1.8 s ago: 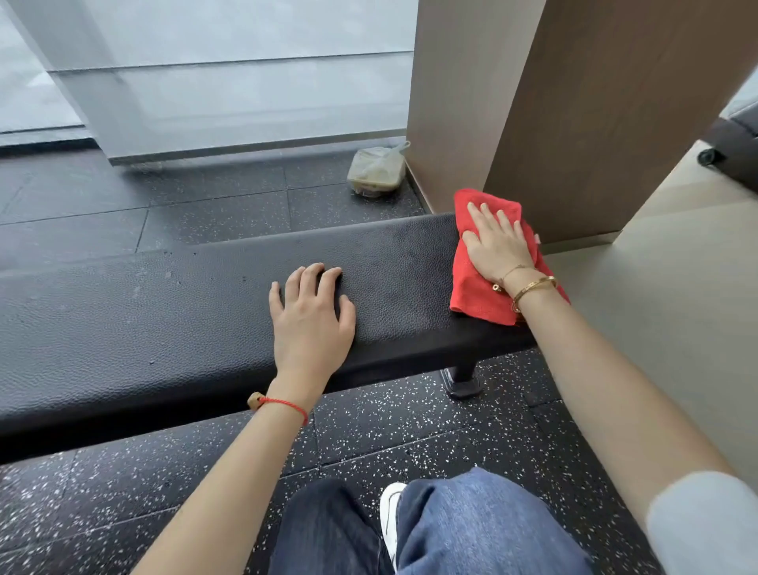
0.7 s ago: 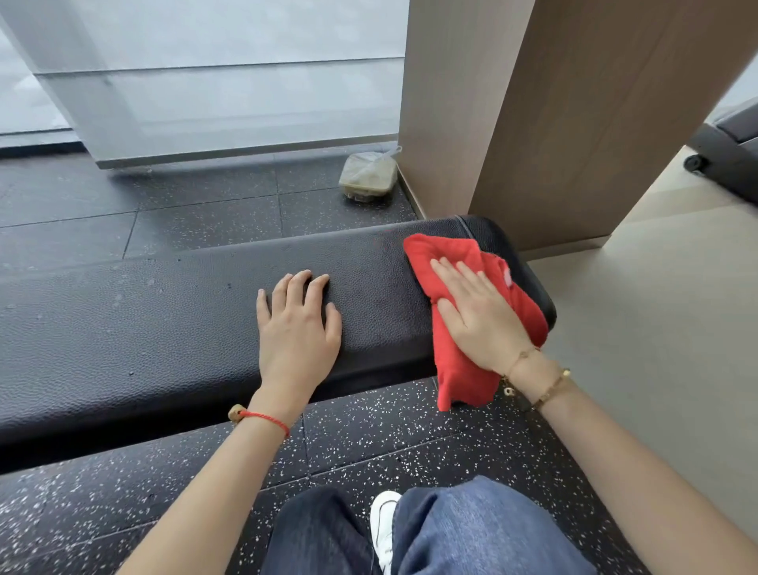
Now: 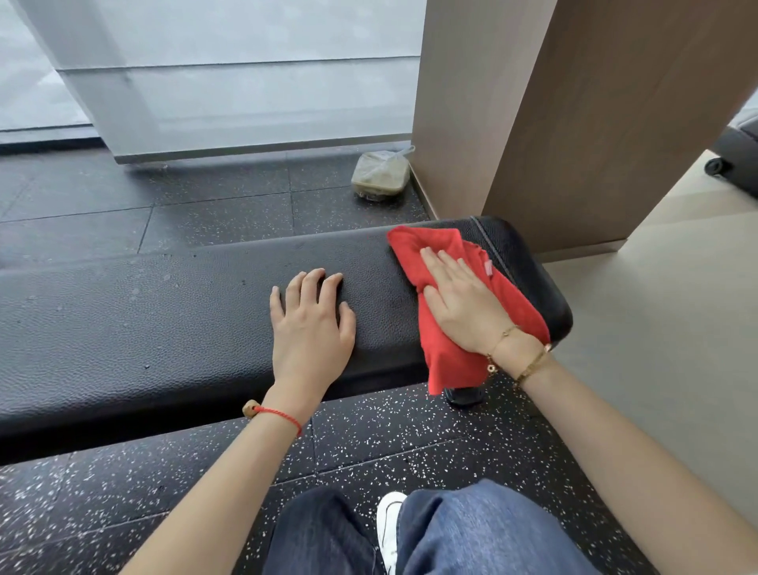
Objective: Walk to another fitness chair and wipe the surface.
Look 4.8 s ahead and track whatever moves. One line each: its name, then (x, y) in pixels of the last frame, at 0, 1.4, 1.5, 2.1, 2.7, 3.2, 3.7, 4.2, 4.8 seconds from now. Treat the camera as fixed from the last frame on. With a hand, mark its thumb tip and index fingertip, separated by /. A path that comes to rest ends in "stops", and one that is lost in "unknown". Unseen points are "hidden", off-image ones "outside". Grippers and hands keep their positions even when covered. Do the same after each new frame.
red cleaning cloth: (462, 303) (488, 299) (498, 279) (495, 275) (490, 292) (488, 323) (511, 286) (408, 277) (290, 284)
left hand: (341, 305)/(332, 277) (341, 304)/(332, 277) (341, 305)/(332, 276) (342, 305)/(333, 277) (341, 305)/(332, 278) (342, 304)/(333, 278) (341, 306)/(332, 279) (322, 303)/(314, 276) (77, 351)/(73, 329)
right hand: (429, 286)/(428, 248) (462, 279)/(459, 246) (470, 252)/(472, 224) (461, 247)/(463, 220) (462, 266)/(460, 238) (466, 304)/(463, 268) (488, 260)/(486, 231) (370, 252)/(366, 223) (241, 267)/(234, 234)

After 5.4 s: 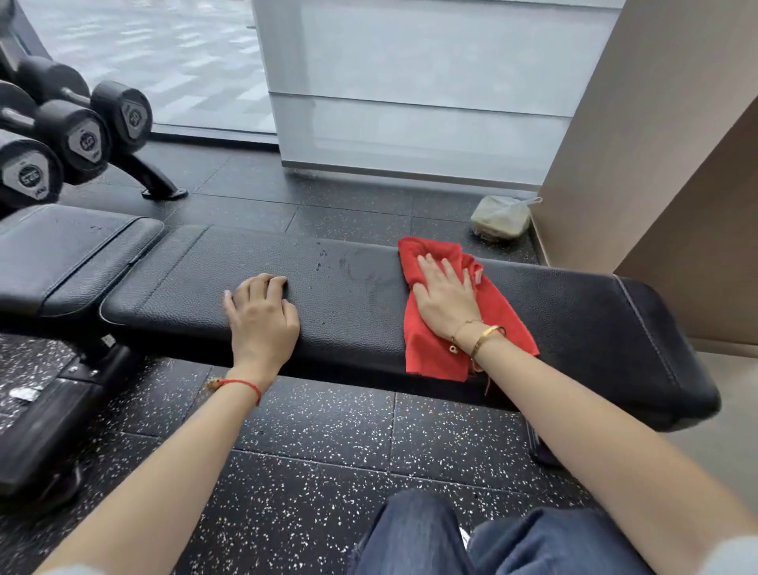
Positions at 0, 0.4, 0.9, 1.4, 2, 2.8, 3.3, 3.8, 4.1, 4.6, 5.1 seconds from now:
red cleaning cloth: (452, 309) (408, 319) (376, 301) (345, 292) (340, 297) (431, 306) (351, 313) (343, 304) (377, 305) (327, 277) (363, 306)
left hand: (283, 305)/(280, 285) (283, 303)/(280, 284) (281, 299)/(284, 280) (276, 301)/(273, 277) (279, 301)/(274, 282) (279, 296)/(266, 275) stops
right hand: (418, 282)/(420, 254) (374, 305)/(364, 273) (336, 293)/(323, 261) (303, 281)/(299, 248) (298, 286)/(289, 253) (394, 297)/(383, 262) (308, 311)/(295, 275) (299, 291)/(301, 255) (339, 297)/(328, 264) (294, 267)/(274, 244) (324, 303)/(305, 270)

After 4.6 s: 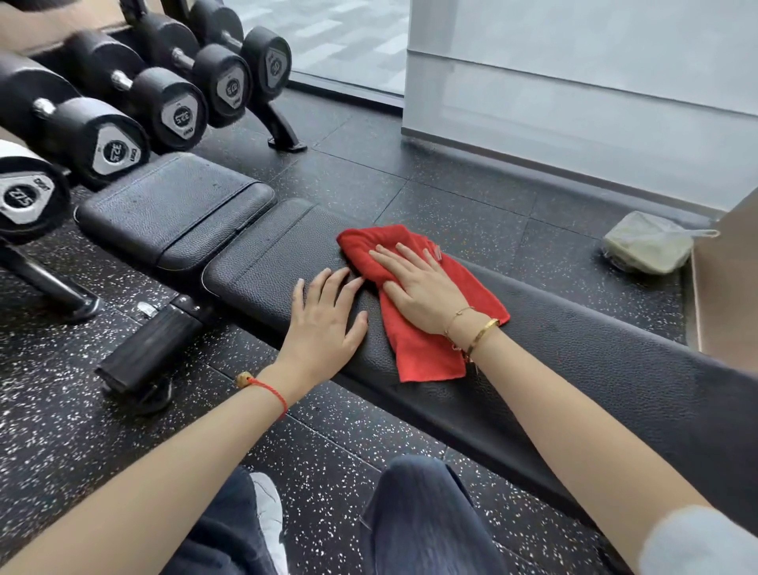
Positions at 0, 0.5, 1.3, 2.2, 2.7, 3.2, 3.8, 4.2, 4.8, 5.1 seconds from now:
red cleaning cloth: (420, 300) (454, 352) (582, 377) (629, 383) (672, 439) (523, 381) (543, 351) (501, 337) (350, 263) (344, 258)
left hand: (362, 313)/(354, 283) (363, 314)/(356, 282) (432, 324)/(434, 292) (436, 326)/(434, 296) (431, 324)/(434, 293) (431, 324)/(433, 294) (430, 324)/(435, 293) (367, 298)/(375, 282) (259, 253)/(268, 234) (258, 254)/(266, 234)
right hand: (387, 280)/(373, 248) (410, 336)/(399, 292) (545, 340)/(545, 298) (584, 334)/(594, 294) (621, 396)/(625, 347) (479, 352)/(483, 305) (498, 321)/(501, 276) (455, 308)/(456, 265) (312, 236)/(318, 206) (305, 233)/(311, 202)

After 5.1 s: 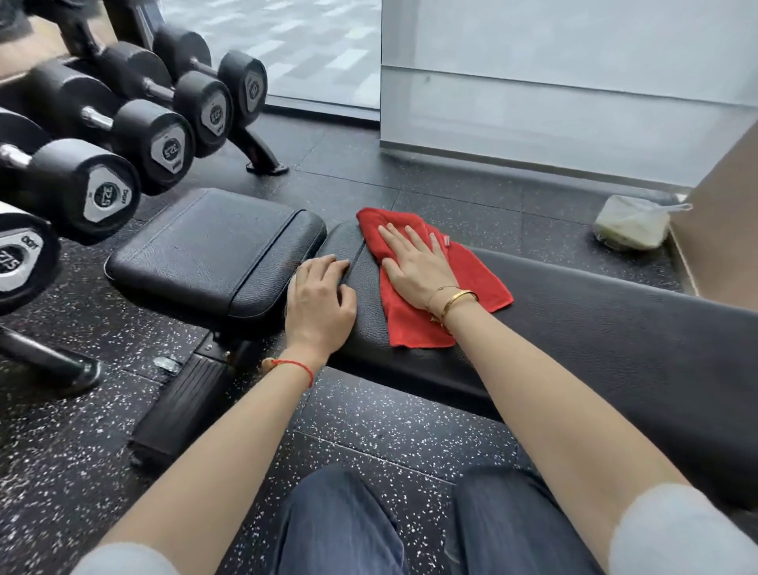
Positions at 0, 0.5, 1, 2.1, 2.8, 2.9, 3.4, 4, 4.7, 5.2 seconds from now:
red cleaning cloth: (426, 277) (461, 306) (457, 321) (456, 311) (494, 320) (510, 334) (494, 318) (529, 337) (609, 365) (615, 350)
left hand: (342, 287)/(341, 264) (344, 289)/(342, 265) (343, 288)/(342, 266) (346, 287)/(345, 266) (403, 290)/(396, 270) (413, 294)/(403, 276) (413, 300)/(406, 278) (414, 299)/(405, 279) (497, 314)/(489, 292) (523, 322)/(511, 301)
right hand: (385, 258)/(381, 226) (421, 281)/(419, 246) (418, 303)/(411, 264) (414, 289)/(411, 251) (452, 295)/(453, 256) (465, 312)/(461, 270) (453, 294)/(450, 254) (485, 312)/(483, 270) (561, 339)/(556, 295) (571, 317)/(571, 276)

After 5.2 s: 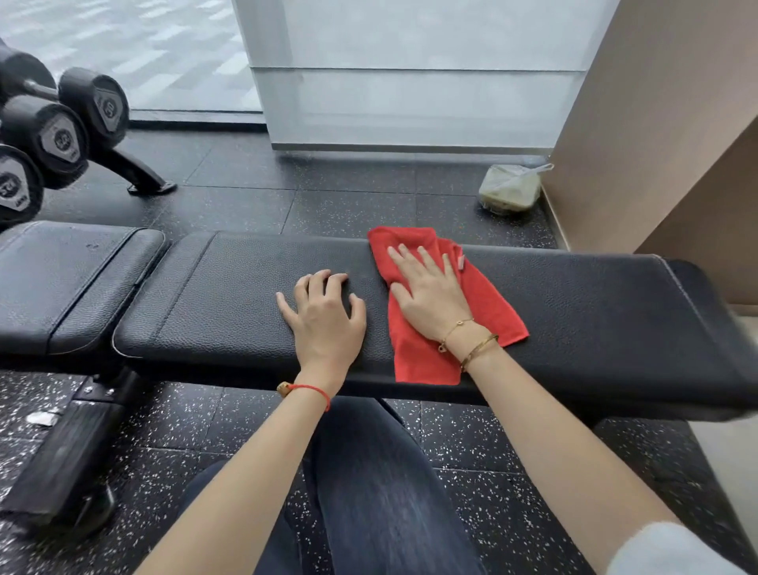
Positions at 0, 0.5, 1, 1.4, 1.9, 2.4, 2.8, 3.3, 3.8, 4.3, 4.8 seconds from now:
red cleaning cloth: (437, 305) (500, 305) (545, 343) (554, 307) (649, 342) (556, 305) (506, 311) (378, 276) (280, 268) (285, 287) (358, 327)
left hand: (352, 296)/(343, 279) (355, 295)/(347, 280) (388, 303)/(378, 279) (459, 299)/(447, 273) (457, 302)/(447, 278) (459, 302)/(448, 279) (413, 294)/(410, 270) (231, 289)/(224, 272) (208, 295)/(202, 275) stops
right hand: (395, 283)/(392, 245) (460, 279)/(462, 244) (504, 317)/(501, 278) (519, 276)/(525, 243) (616, 311)/(628, 280) (521, 272)/(525, 239) (466, 285)/(462, 249) (336, 260)/(329, 228) (233, 259)/(217, 231) (238, 280)/(223, 246) (312, 329)/(304, 287)

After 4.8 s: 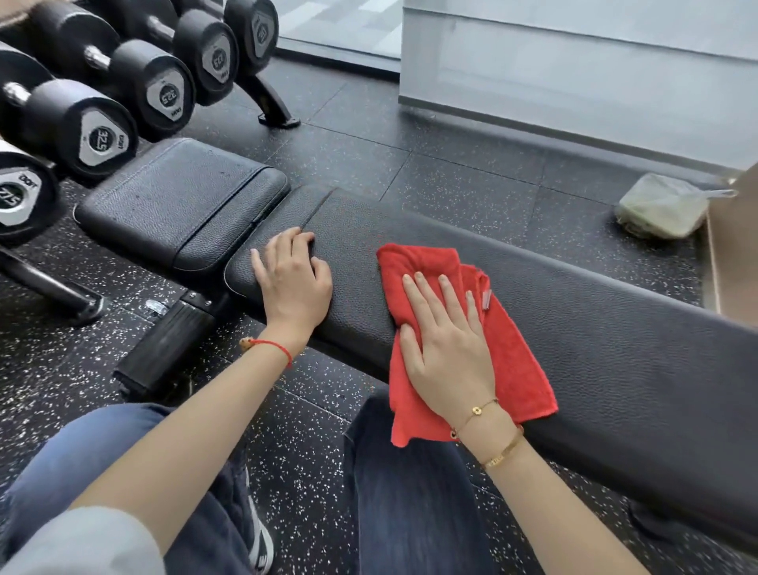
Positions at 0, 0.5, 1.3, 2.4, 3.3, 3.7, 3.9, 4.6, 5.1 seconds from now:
red cleaning cloth: (456, 341) (438, 273) (343, 239) (374, 245) (374, 290) (408, 260) (405, 292) (442, 304) (555, 344)
left hand: (314, 261)/(310, 238) (308, 265)/(306, 237) (286, 264)/(277, 228) (285, 265)/(276, 227) (287, 266)/(278, 230) (291, 264)/(280, 232) (311, 260)/(299, 224) (357, 263)/(349, 232) (399, 274)/(394, 240)
right hand: (408, 328)/(411, 279) (394, 250)/(396, 210) (299, 222)/(295, 186) (329, 226)/(331, 188) (328, 277)/(321, 234) (366, 237)/(371, 197) (362, 275)/(359, 230) (396, 279)/(400, 234) (509, 312)/(517, 267)

